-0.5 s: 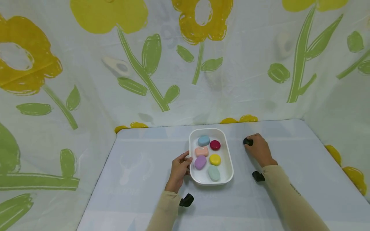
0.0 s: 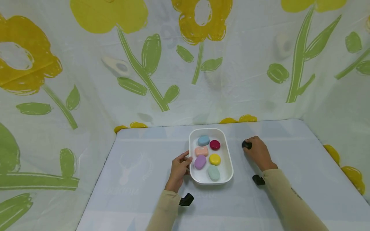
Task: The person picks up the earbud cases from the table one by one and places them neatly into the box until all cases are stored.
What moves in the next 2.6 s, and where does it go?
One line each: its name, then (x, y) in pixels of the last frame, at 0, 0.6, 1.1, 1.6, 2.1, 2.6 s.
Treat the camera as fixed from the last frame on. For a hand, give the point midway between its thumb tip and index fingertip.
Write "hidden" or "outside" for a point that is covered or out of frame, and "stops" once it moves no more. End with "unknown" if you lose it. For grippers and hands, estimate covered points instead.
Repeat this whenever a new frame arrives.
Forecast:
black earbud case: (247, 145) (246, 150) (245, 153) (244, 158) (244, 159) (231, 152)
right hand: (245, 145) (244, 150) (243, 154) (242, 159) (240, 160) (227, 154)

